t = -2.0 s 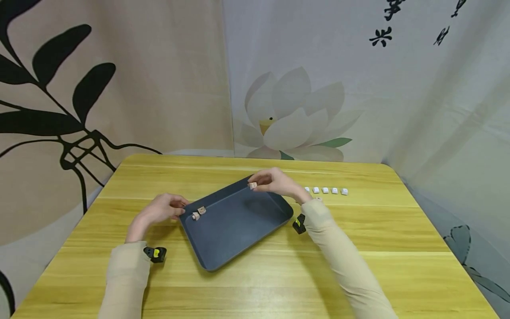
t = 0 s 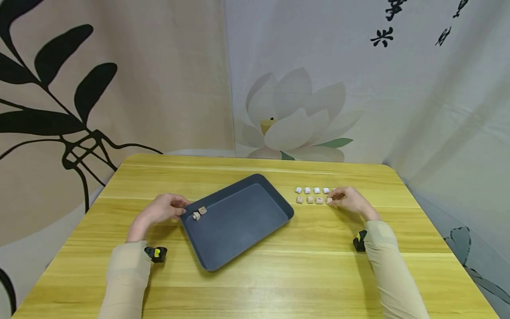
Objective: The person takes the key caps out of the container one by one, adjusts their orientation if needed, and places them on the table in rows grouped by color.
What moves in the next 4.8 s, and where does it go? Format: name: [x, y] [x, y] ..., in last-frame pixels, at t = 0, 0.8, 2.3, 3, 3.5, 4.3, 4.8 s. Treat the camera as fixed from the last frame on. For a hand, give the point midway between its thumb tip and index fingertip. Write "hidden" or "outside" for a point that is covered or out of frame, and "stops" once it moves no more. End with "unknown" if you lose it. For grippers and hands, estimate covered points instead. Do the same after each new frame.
pink key cap: [202, 210] [202, 210] [202, 211] [207, 211] [209, 210] [234, 190] [270, 187]
right hand: [323, 201] [288, 171] [197, 211] [203, 214] [202, 211] [228, 191] [264, 188]

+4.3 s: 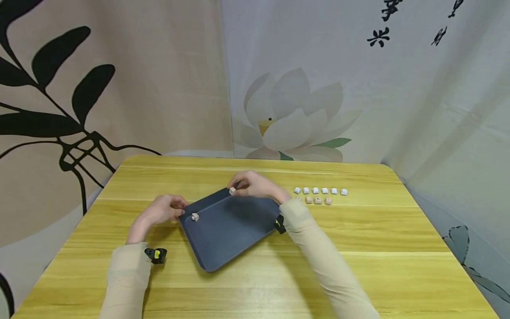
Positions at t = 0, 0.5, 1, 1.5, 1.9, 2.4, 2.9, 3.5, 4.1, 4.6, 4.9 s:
pink key cap: [233, 191] [268, 187] [308, 187] [333, 195] [337, 201] stops
right hand: [226, 192] [262, 188] [303, 187] [328, 196] [333, 201] [333, 196] [283, 163] [208, 186] [189, 214] stops

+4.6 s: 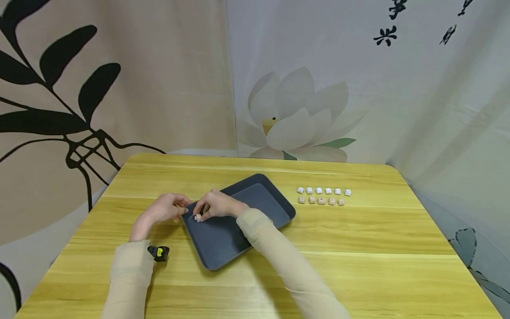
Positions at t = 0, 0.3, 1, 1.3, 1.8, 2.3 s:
pink key cap: [198, 218] [198, 217] [214, 195] [231, 184] [284, 186] [335, 188]
right hand: [191, 218] [192, 216] [207, 197] [225, 186] [278, 185] [327, 188]

